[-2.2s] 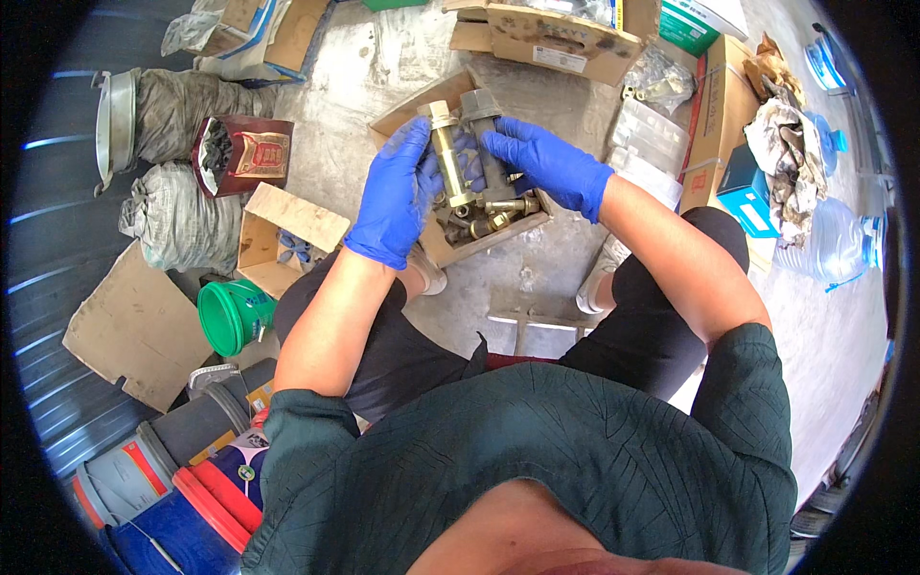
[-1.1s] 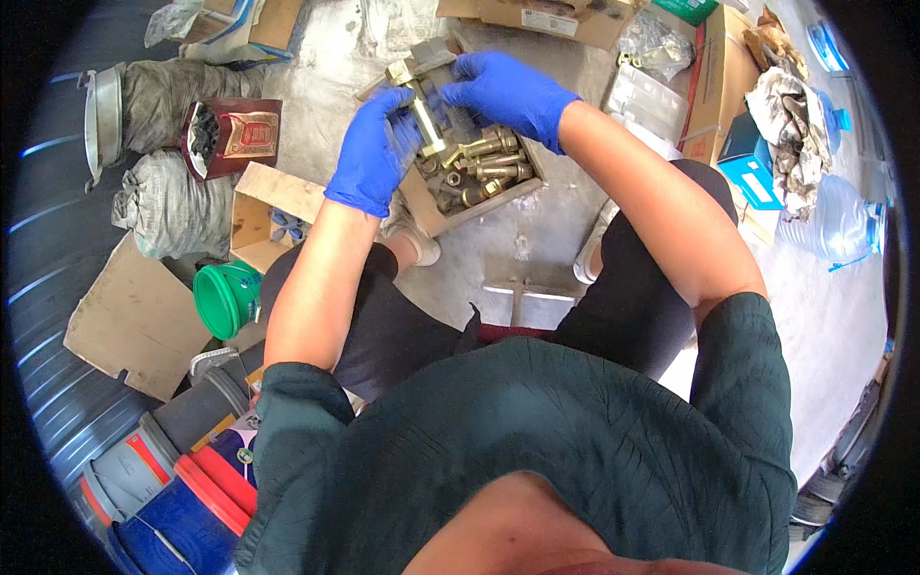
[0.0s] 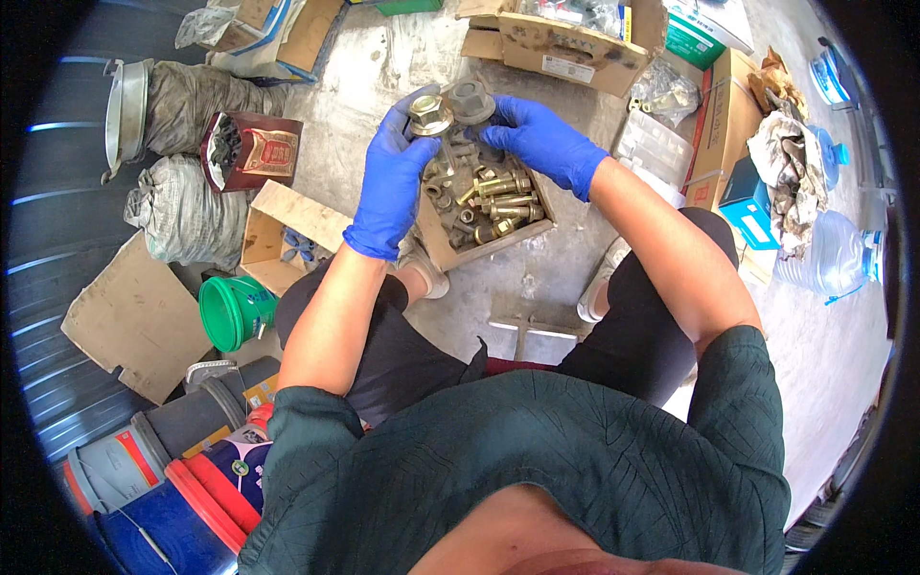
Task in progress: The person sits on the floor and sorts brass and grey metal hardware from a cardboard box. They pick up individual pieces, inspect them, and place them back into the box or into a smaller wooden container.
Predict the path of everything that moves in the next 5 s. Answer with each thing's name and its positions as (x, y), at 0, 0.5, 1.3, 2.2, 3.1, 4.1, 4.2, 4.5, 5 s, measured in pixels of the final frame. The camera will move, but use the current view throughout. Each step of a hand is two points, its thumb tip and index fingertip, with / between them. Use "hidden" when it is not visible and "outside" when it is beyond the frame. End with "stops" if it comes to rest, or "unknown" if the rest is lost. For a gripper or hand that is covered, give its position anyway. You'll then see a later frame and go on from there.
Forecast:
brass bolt with nut: (430, 124) (448, 157) (447, 153) hidden hidden hidden hidden (448, 219) (448, 219)
grey bolt with nut: (470, 109) (483, 143) (477, 129) (449, 173) (437, 203) hidden hidden hidden hidden
left hand: (435, 140)/(432, 93) (435, 140)/(445, 121) (446, 125)/(457, 115) (470, 179)/(459, 160) (449, 202)/(434, 191) (456, 209)/(452, 205) (454, 190)/(450, 187) (472, 130)/(465, 114) (463, 145)/(462, 142)
right hand: (479, 134)/(461, 117) (475, 147)/(472, 147) (468, 139)/(473, 132) (495, 95)/(493, 100) (526, 95)/(524, 110) (528, 94)/(531, 102) (531, 89)/(531, 99) (546, 82)/(538, 79) (549, 80)/(543, 86)

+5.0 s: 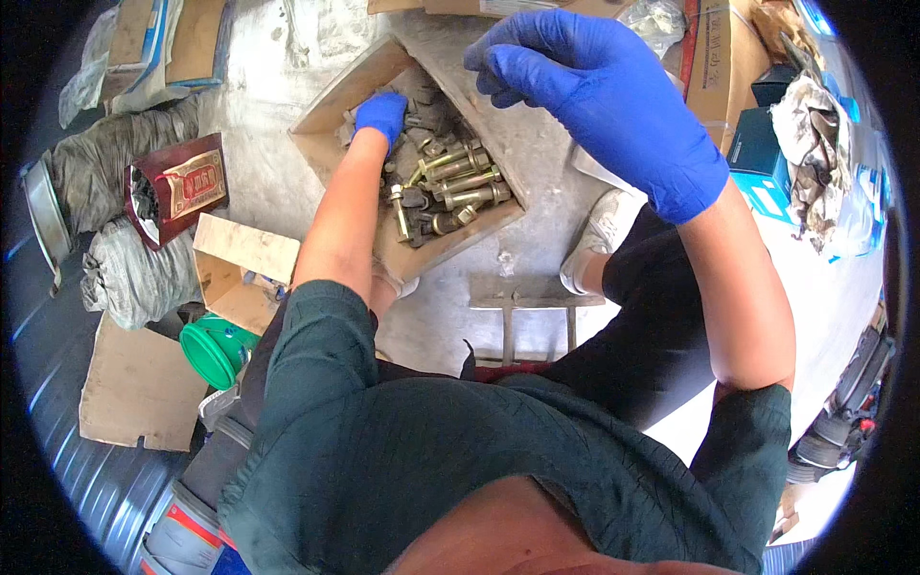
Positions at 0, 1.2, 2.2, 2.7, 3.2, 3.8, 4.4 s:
grey bolt with nut: hidden (393, 173) (391, 190) (392, 185) (383, 211) (337, 129) (384, 114)
left hand: (401, 111)/(399, 107) (354, 186)/(341, 153) (319, 193)/(327, 154) (323, 175)/(330, 162) (392, 240)/(356, 153) (284, 111)/(309, 103) (350, 120)/(366, 112)
right hand: (496, 62)/(487, 66) (406, 187)/(405, 154) (414, 207)/(435, 171) (417, 202)/(420, 144) (413, 218)/(401, 166) (463, 66)/(460, 62) (540, 52)/(515, 43)

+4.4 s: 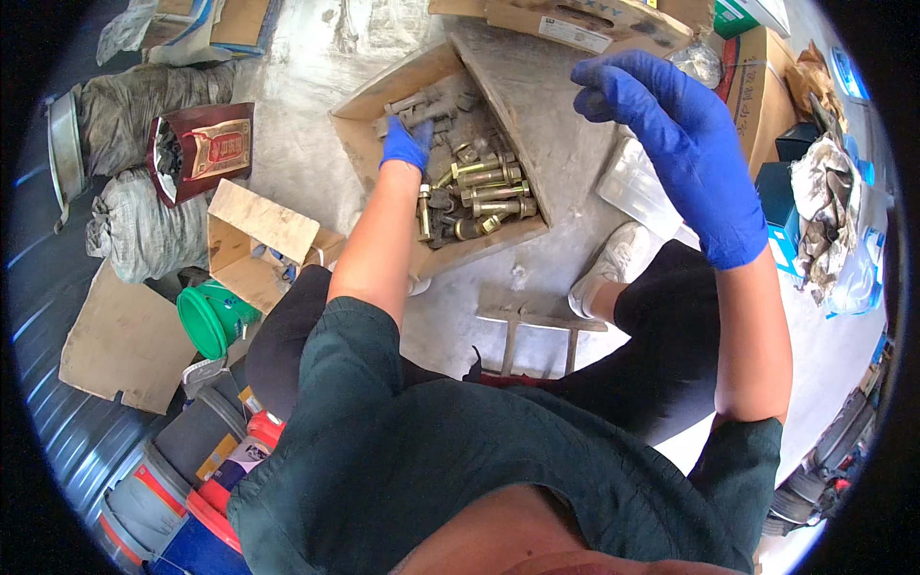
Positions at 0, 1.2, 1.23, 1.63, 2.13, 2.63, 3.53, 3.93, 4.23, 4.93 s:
grey bolt with nut: (427, 112) (439, 93) stops
grey bolt with brass washer: hidden (414, 145) (414, 145) (412, 143) (408, 141) (404, 137) (395, 138) (405, 140) (407, 147) hidden
left hand: (392, 111)/(408, 107) (430, 86)/(429, 91) (421, 86)/(422, 90) (398, 131)/(409, 127) (417, 163)/(418, 161) (406, 141)/(420, 126) (451, 211)/(452, 217) (419, 143)/(423, 146) (407, 149)/(407, 148) (424, 174)/(424, 167)
right hand: (613, 85)/(587, 71) (594, 116)/(579, 98) (594, 117)/(577, 96) (577, 116)/(561, 97) (565, 121)/(551, 102) (566, 120)/(552, 102) (556, 119)/(545, 106) stops

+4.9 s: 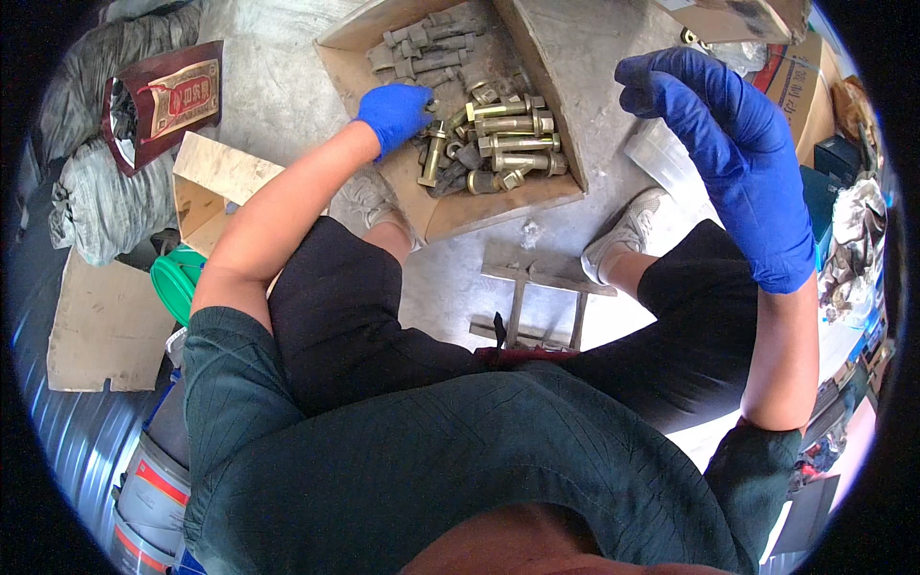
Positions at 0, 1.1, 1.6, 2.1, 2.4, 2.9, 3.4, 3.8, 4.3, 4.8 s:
left hand: (425, 116)/(423, 108) (461, 147)/(458, 143) (421, 91)/(428, 87) (438, 97)/(442, 80) (467, 78)/(480, 73) (448, 74)/(461, 61) (468, 70)/(463, 63) (505, 65)/(496, 62) (501, 49)/(502, 42) (448, 39)/(452, 36)
right hand: (664, 104)/(637, 71) (654, 95)/(635, 67) (658, 102)/(639, 67) (650, 103)/(633, 75) (648, 100)/(632, 76) (647, 105)/(633, 80) (646, 98)/(629, 75) (663, 94)/(646, 72) stops

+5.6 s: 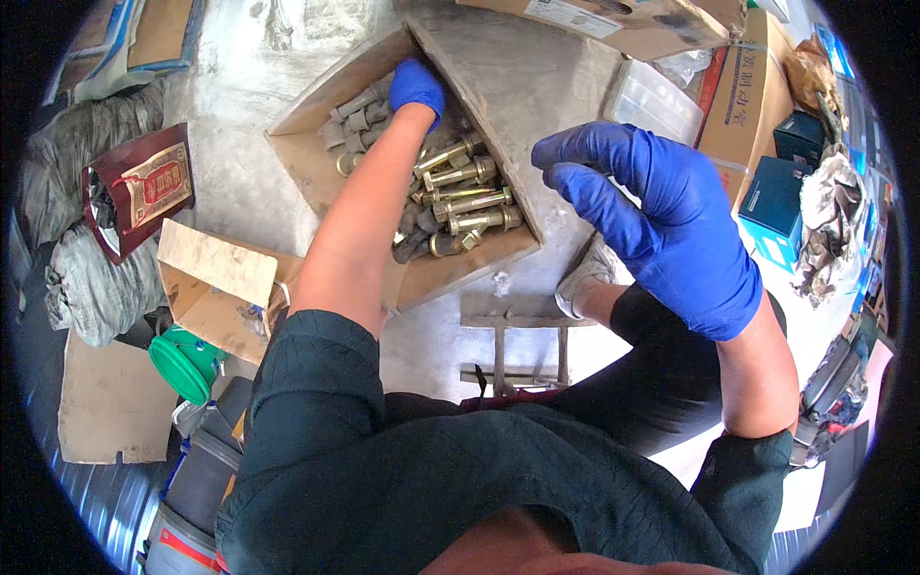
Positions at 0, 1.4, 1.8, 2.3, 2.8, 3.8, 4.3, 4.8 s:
left hand: (432, 69)/(426, 64) (506, 220)/(512, 212) (520, 295)/(511, 278) (453, 169)/(429, 168) (410, 125)/(364, 90) (408, 126)/(363, 90) (404, 119)/(368, 93) (400, 117)/(390, 105)
right hand: (576, 180)/(562, 158) (552, 165)/(550, 118) (730, 320)/(716, 264) (643, 204)/(635, 152) (576, 184)/(574, 160) (563, 179)/(559, 156) stops

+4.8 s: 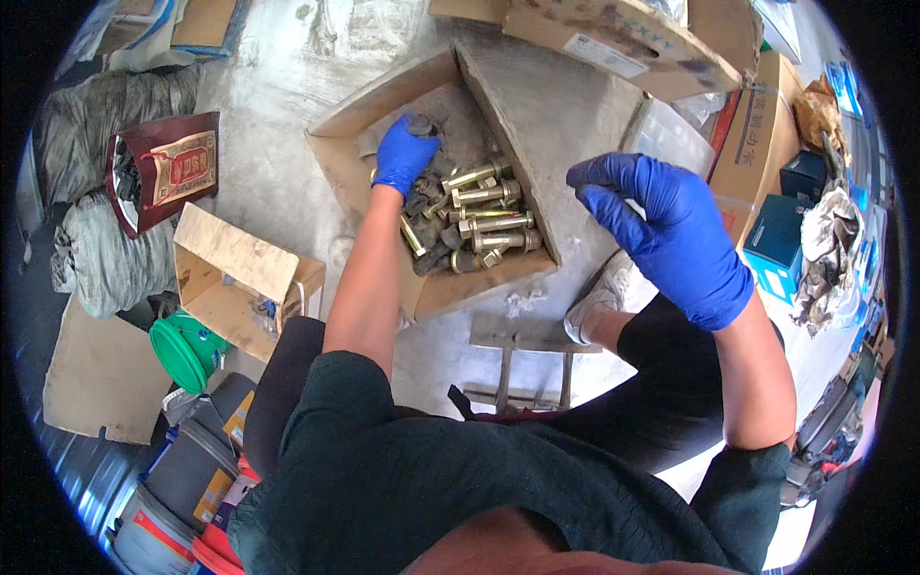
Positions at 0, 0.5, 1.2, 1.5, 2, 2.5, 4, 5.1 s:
pair of grey bolts: (423, 129) (436, 133) (448, 149) (456, 156) (427, 170) (417, 178) stops
left hand: (432, 135)/(423, 123) (415, 126)/(451, 115) (412, 114)/(486, 105) (463, 139)/(474, 134) (421, 187)/(421, 165) (420, 132)/(409, 117) (526, 225)/(526, 217) (369, 152)/(366, 148)
right hand: (593, 195)/(587, 176) (590, 196)/(589, 176) (582, 197)/(582, 175) (579, 195)/(580, 177) (577, 195)/(576, 175) (565, 198)/(563, 181) (603, 195)/(596, 164) (634, 213)/(621, 179)

